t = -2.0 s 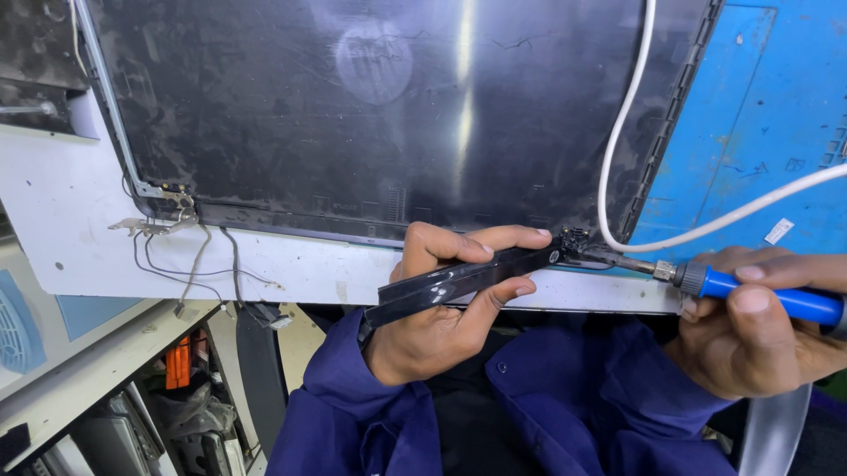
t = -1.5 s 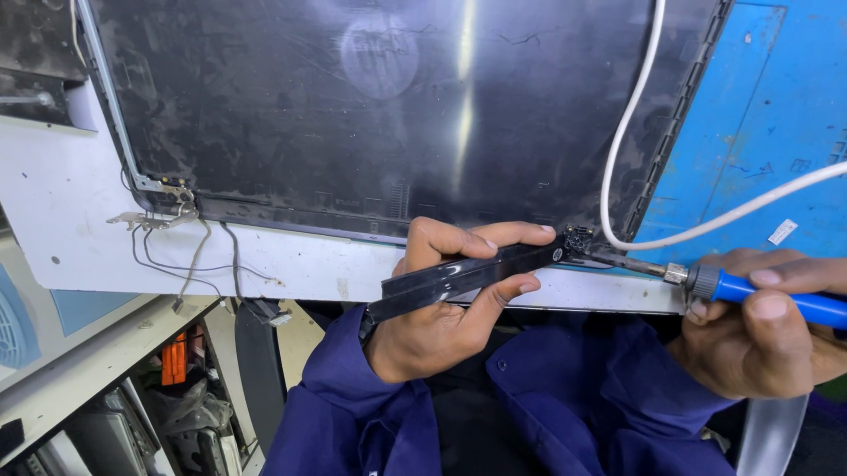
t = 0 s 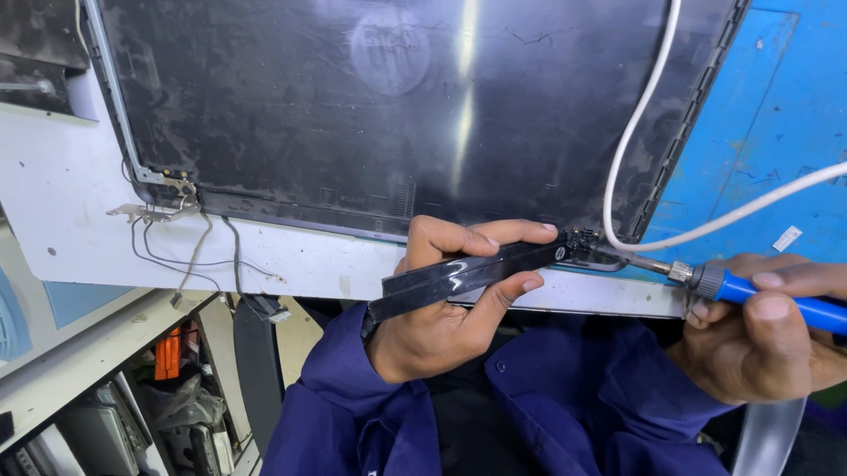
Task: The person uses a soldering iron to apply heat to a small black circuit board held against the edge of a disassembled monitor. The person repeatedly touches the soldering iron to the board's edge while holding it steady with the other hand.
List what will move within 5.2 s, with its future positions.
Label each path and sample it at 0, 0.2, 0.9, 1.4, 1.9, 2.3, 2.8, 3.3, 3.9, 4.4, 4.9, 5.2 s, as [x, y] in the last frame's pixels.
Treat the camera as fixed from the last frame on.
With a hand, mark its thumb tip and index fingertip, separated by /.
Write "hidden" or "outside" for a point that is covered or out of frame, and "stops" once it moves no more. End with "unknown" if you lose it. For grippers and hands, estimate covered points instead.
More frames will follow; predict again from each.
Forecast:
blue soldering iron: [805, 309] [798, 310] [807, 312] [805, 311] [794, 320] [810, 326] [802, 324] [796, 323] [804, 319] [801, 322] [812, 318] [807, 317]
right hand: [762, 293]/[763, 291] [755, 291]/[760, 287] [765, 293]/[765, 296] [758, 289]/[758, 292] [749, 298]/[760, 301] [770, 312]/[767, 305] [760, 309]/[759, 300] [756, 308]/[756, 302] [766, 309]/[764, 301] [758, 306]/[759, 300] [764, 297]/[767, 297] [759, 290]/[764, 296]

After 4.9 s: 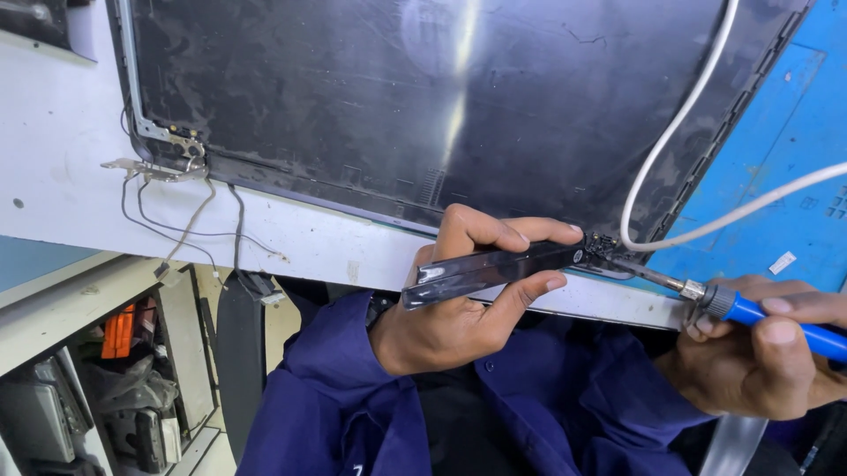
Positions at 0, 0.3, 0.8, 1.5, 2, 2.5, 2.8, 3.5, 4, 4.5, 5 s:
blue soldering iron: [810, 337] [806, 336] [808, 335] [809, 334] [810, 334] [807, 334] [806, 334] [790, 341] [801, 343] [826, 332] [815, 336]
black plastic strip: [490, 270] [489, 270] [490, 271] [490, 269] [490, 269] [488, 269] [485, 269] [486, 269] [487, 269] [477, 272] [468, 272]
left hand: [559, 279]/[515, 247] [556, 281]/[516, 246] [558, 279]/[515, 244] [559, 278]/[514, 245] [556, 278]/[513, 243] [557, 277]/[512, 244] [555, 278]/[512, 242] [554, 276]/[512, 244] [552, 276]/[512, 248] [544, 276]/[501, 247] [535, 274]/[492, 247]
right hand: [768, 314]/[767, 315] [763, 308]/[766, 314] [770, 311]/[765, 319] [768, 308]/[770, 314] [770, 306]/[767, 309] [768, 308]/[768, 313] [765, 308]/[769, 308] [753, 323]/[758, 318] [762, 323]/[763, 316] [796, 348]/[812, 313] [767, 341]/[791, 321]

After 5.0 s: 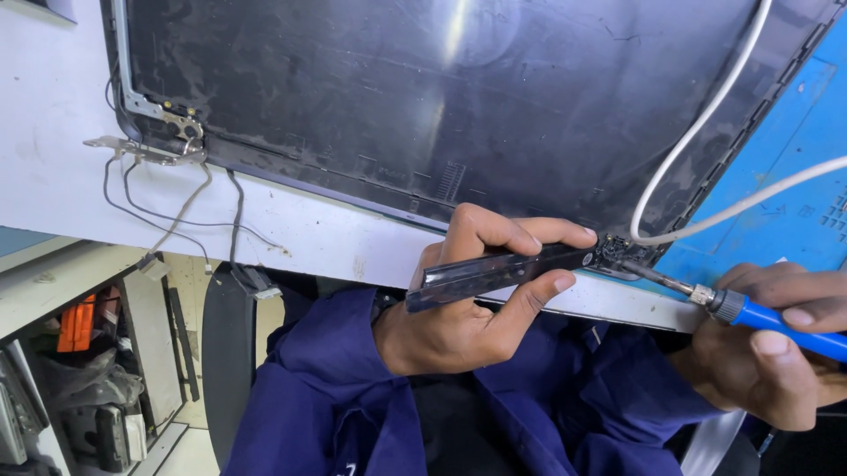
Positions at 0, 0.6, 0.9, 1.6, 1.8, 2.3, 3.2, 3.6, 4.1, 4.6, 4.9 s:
blue soldering iron: [813, 340] [830, 317] [830, 324] [820, 330] [817, 329] [822, 330] [827, 341] [815, 340] [815, 341] [839, 334] outside
black plastic strip: [498, 274] [500, 272] [509, 272] [511, 270] [510, 271] [509, 270] [491, 274] [491, 274] [491, 274] [489, 296] [572, 446]
left hand: [568, 278]/[526, 248] [570, 280]/[529, 248] [578, 280]/[536, 250] [581, 276]/[540, 248] [580, 276]/[540, 248] [579, 276]/[536, 247] [563, 280]/[517, 248] [562, 280]/[519, 246] [561, 276]/[517, 247] [567, 284]/[556, 272] [613, 393]/[634, 407]
right hand: [768, 344]/[790, 325] [814, 319]/[811, 295] [797, 301]/[802, 307] [792, 302]/[790, 311] [785, 302]/[786, 312] [782, 310]/[731, 339] [821, 340]/[770, 319] [791, 322]/[762, 332] [790, 328]/[773, 314] [845, 326]/[807, 320] [807, 343]/[814, 311]

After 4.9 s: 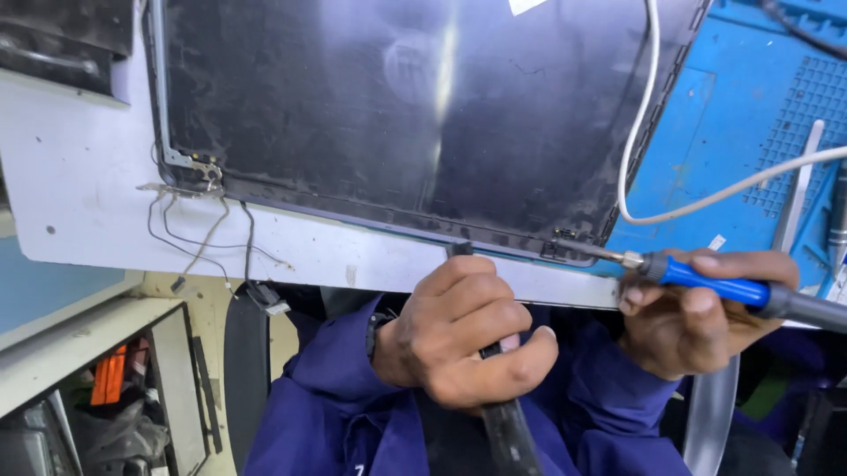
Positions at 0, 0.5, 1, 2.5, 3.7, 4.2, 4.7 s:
blue soldering iron: [744, 291] [704, 308] [711, 309] [698, 288] [732, 312] [724, 309] [722, 313]
black plastic strip: [492, 370] [590, 327] [595, 340] [585, 350] [456, 289] stops
left hand: [511, 323]/[542, 342] [619, 278]/[633, 253] [639, 292]/[633, 268] [645, 274]/[640, 256] [522, 257]/[494, 255] [516, 253]/[491, 256] [516, 253]/[487, 260]
right hand: [695, 293]/[701, 268] [652, 288]/[663, 282] [662, 288]/[663, 280] [665, 268]/[661, 257] [694, 288]/[697, 285] [683, 276]/[691, 280] [683, 281]/[693, 289]

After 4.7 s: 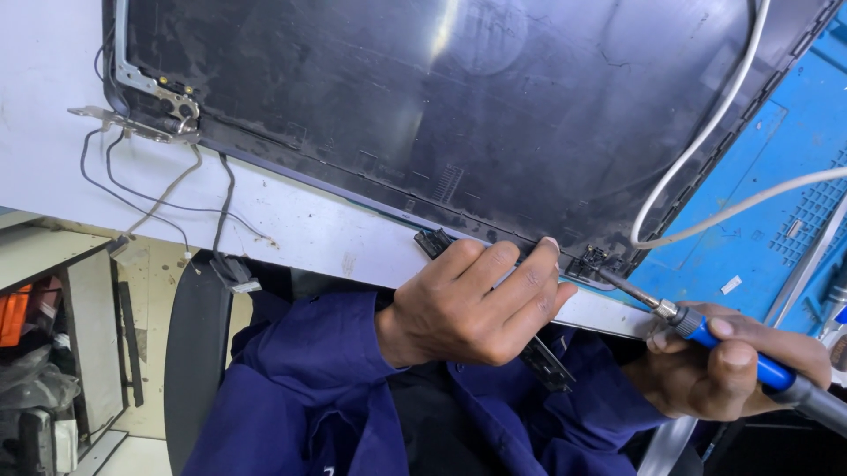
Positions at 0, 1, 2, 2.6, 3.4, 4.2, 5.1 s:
blue soldering iron: [770, 373] [772, 375] [769, 375] [772, 372] [779, 370] [773, 368] [789, 377]
black plastic strip: [495, 311] [494, 312] [495, 311] [495, 310] [494, 310] [496, 308] [511, 337]
left hand: [582, 282]/[537, 281] [581, 285]/[538, 281] [583, 283]/[540, 283] [581, 281]/[540, 279] [578, 281]/[541, 278] [582, 282]/[541, 280] [597, 313]/[597, 278]
right hand: [736, 333]/[735, 338] [736, 333]/[732, 340] [738, 334]/[737, 339] [756, 329]/[730, 326] [759, 340]/[735, 335] [748, 327]/[724, 322] [761, 351]/[739, 349]

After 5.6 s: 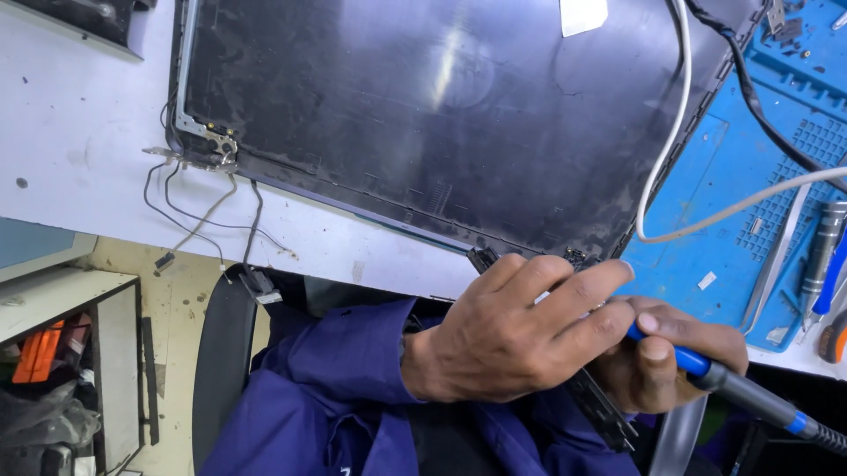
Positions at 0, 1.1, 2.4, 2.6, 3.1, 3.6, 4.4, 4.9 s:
blue soldering iron: [695, 364] [682, 373] [731, 350] [728, 348] [737, 351] [731, 349] stops
black plastic strip: [556, 352] [548, 367] [478, 290] stops
left hand: [618, 300]/[611, 306] [613, 318]/[618, 301] [545, 262]/[512, 266] stops
right hand: [657, 347]/[655, 326] [642, 352]/[642, 337] [703, 326]/[692, 325] [701, 320]/[691, 321] [711, 323]/[692, 324] [703, 322]/[693, 322] stops

